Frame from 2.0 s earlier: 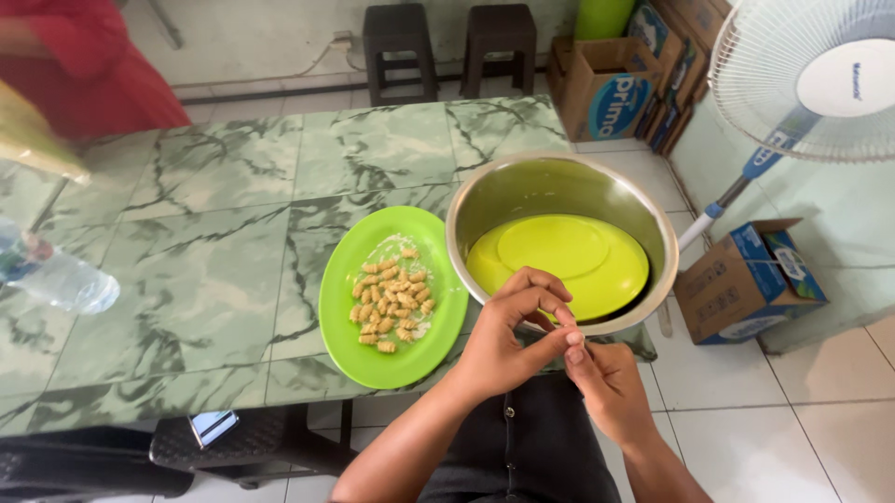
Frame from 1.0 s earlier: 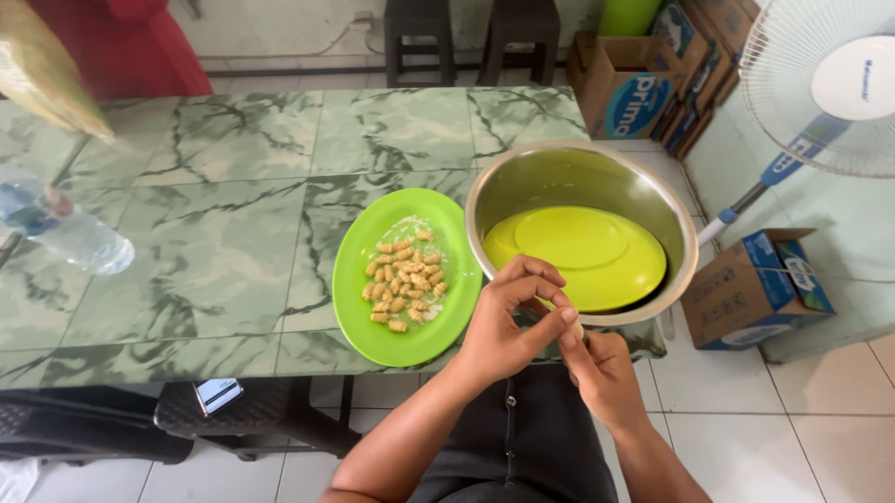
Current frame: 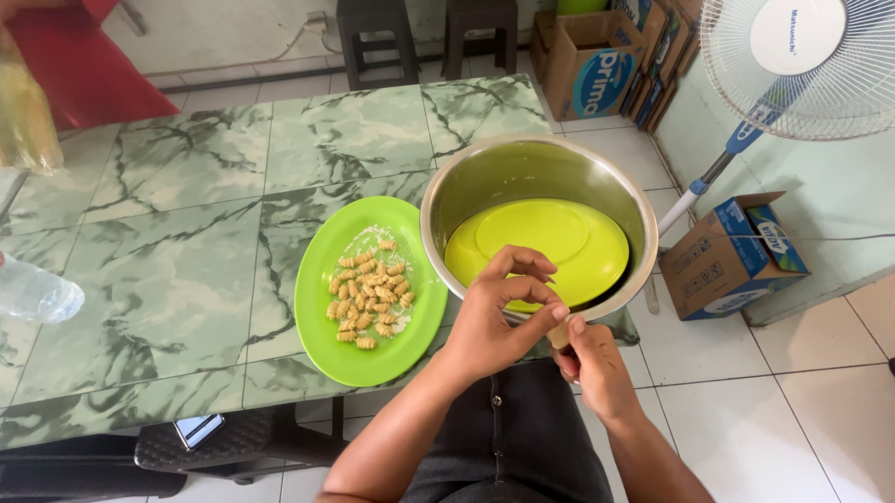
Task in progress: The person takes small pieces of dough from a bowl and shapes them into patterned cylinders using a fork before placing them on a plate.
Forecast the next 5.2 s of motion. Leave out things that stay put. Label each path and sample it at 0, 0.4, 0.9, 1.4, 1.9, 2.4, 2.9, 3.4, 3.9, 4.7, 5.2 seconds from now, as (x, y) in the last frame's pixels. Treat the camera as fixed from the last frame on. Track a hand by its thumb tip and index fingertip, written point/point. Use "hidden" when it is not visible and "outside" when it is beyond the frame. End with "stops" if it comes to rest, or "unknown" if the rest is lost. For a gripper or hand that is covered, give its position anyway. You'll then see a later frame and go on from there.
metal fork: hidden hidden hidden hidden hidden (575, 348) (575, 348) (577, 340) (572, 332) (568, 322) (574, 305)
small dough piece: (559, 333) (559, 328) (565, 323) (562, 331) (558, 326) (559, 314) (560, 325) (563, 320) (559, 307) (559, 296) (570, 283)
left hand: (561, 313)/(558, 305) (556, 310)/(557, 300) (559, 310)/(556, 300) (560, 313)/(554, 300) (553, 310)/(548, 300) (547, 303)/(551, 285) (555, 314)/(553, 299) (560, 307)/(555, 287) (539, 307)/(553, 299) (543, 315)/(554, 284) (569, 338)/(574, 285)
right hand: (581, 319)/(576, 369) (572, 320)/(570, 361) (564, 326)/(568, 367) (576, 324)/(575, 366) (578, 333)/(564, 374) (574, 334)/(551, 355) (569, 342)/(560, 370) (571, 339)/(573, 337) (566, 332)/(575, 296) (563, 319)/(577, 289) (569, 307)/(583, 272)

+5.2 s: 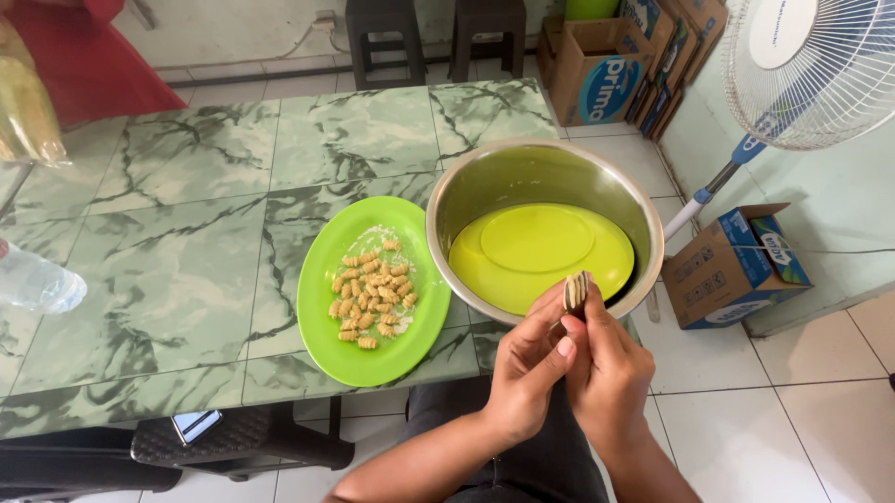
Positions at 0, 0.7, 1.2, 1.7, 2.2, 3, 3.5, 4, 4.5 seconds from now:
metal fork: (578, 313) (577, 340) (575, 341) (571, 345) (573, 346) (567, 347) (558, 360) (558, 380) (538, 368)
small dough piece: (575, 291) (566, 310) (565, 313) (561, 310) (560, 298) (555, 296) (544, 315) (544, 347) (519, 335)
left hand: (572, 346)/(578, 292) (565, 323)/(537, 278) (562, 330)/(539, 285) (553, 314)/(533, 294) (555, 315)/(556, 305) (551, 315)/(554, 299) (546, 340)/(539, 319) (543, 336)/(538, 326) (522, 333)/(510, 320)
right hand: (573, 315)/(588, 280) (594, 330)/(559, 345) (582, 335)/(564, 362) (580, 353)/(545, 342) (572, 353)/(555, 348) (561, 358)/(550, 349) (550, 366)/(542, 362) (550, 386)/(546, 385) (530, 381)/(513, 365)

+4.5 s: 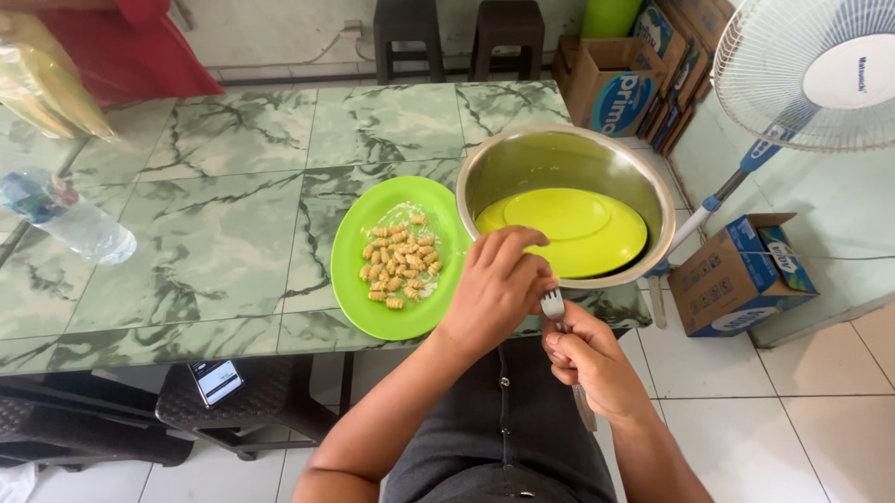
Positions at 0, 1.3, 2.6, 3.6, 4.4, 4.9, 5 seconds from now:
metal fork: (561, 327) (552, 320) (545, 312) (548, 290) (625, 240) (581, 278) (576, 277)
small dough piece: (548, 284) (537, 270) (530, 262) (413, 226) hidden hidden hidden
left hand: (551, 282)/(541, 269) (538, 258)/(530, 255) (516, 253)/(537, 271) (415, 230)/(409, 224) (465, 197)/(468, 188) (423, 258)/(410, 222) (424, 274)/(415, 238)
right hand: (553, 339)/(537, 324) (546, 333)/(520, 308) (548, 318)/(520, 317) (550, 299)/(527, 297) (608, 262)/(608, 236) (568, 297)/(564, 277) (564, 298)/(561, 280)

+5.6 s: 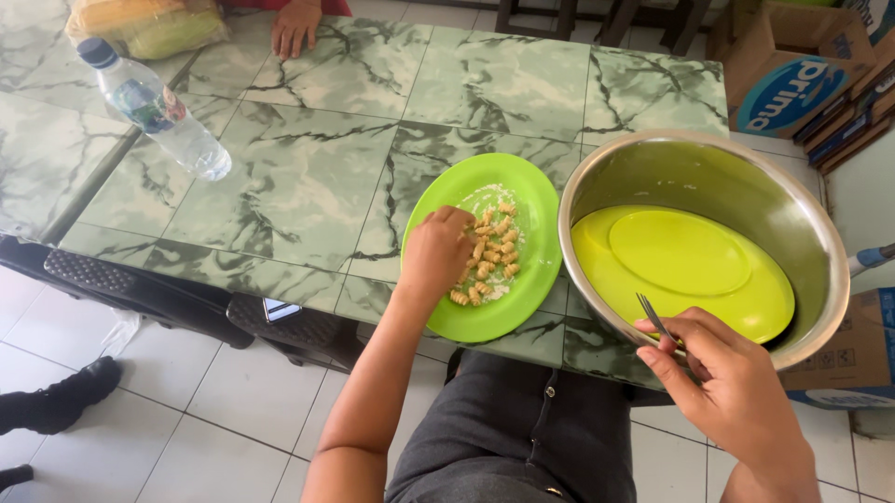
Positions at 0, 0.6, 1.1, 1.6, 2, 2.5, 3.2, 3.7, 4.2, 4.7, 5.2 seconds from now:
metal fork: (668, 337) (695, 289) (691, 297) (714, 312) (743, 297) (812, 276) (855, 254) (845, 250) stops
yellow-green plastic plate: (682, 272) (682, 272) (683, 272) (691, 269) (691, 256) (708, 234) (708, 210) (698, 209) stops
left hand: (468, 237)/(469, 224) (578, 261)/(559, 261) (647, 280)/(624, 272) (652, 282)/(641, 257) (650, 302)/(652, 247) (649, 244)/(663, 223) (684, 260)/(693, 249) (645, 339)/(661, 307) (646, 330)/(658, 307) (631, 306)/(634, 303) (667, 309)/(673, 297)
right hand: (647, 354)/(649, 330) (679, 349)/(690, 290) (692, 352)/(673, 288) (705, 348)/(693, 295) (719, 312)/(737, 279) (750, 262)/(791, 245) (808, 231)/(822, 223) (793, 232)/(812, 217) stops

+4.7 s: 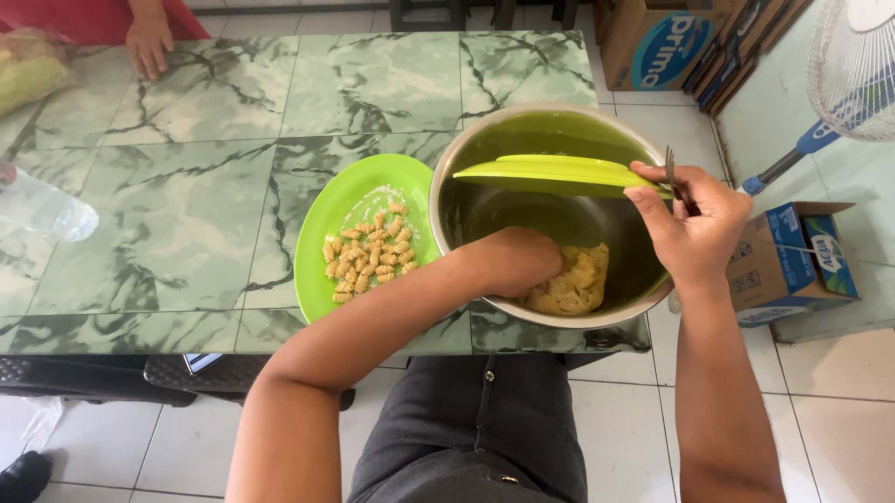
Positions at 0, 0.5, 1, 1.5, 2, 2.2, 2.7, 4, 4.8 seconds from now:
metal fork: (674, 191) (675, 190) (673, 190) (675, 196) (666, 209) (663, 220) (646, 235) (636, 261) (648, 419)
small dough piece: hidden hidden hidden (559, 270) hidden hidden hidden (508, 303) (573, 408)
yellow-green plastic plate: (559, 173) (561, 173) (562, 172) (562, 175) (556, 180) (553, 186) (544, 198) (535, 218) (552, 243)
left hand: (529, 279)/(532, 275) (555, 276)/(559, 263) (569, 266)/(576, 254) (563, 275)/(556, 263) (545, 270)/(539, 259) (538, 265)/(538, 255) (542, 251)/(547, 247) (503, 294)/(516, 283) (568, 410)/(556, 394)
right hand: (628, 184)/(645, 168) (630, 183)/(646, 165) (629, 185)/(645, 171) (631, 187)/(646, 171) (623, 203)/(641, 180) (620, 213)/(640, 193) (604, 232)/(626, 216) (584, 265)/(602, 237) (584, 418)/(594, 394)

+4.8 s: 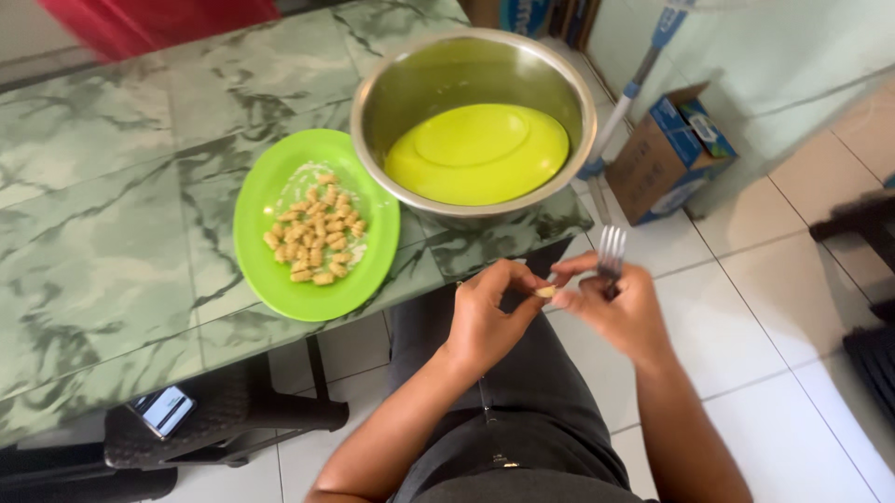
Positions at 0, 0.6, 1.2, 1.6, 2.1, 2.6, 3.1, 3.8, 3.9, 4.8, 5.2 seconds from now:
metal fork: (608, 274) (643, 355) (621, 361) (579, 352) (482, 372) (384, 395) (333, 416) (299, 417) (301, 423) (340, 438) (356, 444)
small dough piece: (545, 291) (585, 325) (572, 342) (540, 349) (445, 380) (344, 422) (291, 450) (256, 452) (256, 456) (324, 445) (326, 456)
left hand: (542, 294)/(528, 281) (589, 332)/(591, 314) (568, 344)/(569, 332) (533, 356)/(534, 348) (441, 383)/(437, 372) (326, 426)/(333, 420) (275, 454)/(283, 448) (249, 452)/(244, 443) (247, 452)/(248, 453) (297, 461)/(297, 453) (302, 468)/(306, 455)
right hand: (557, 295)/(559, 274) (588, 335)/(598, 331) (576, 352)/(574, 337) (545, 348)/(541, 346) (447, 385)/(449, 386) (351, 429)/(352, 426) (310, 449)/(307, 447) (296, 421)/(281, 426) (301, 428)/(297, 442) (349, 434)/(368, 461) (344, 462)/(370, 472)

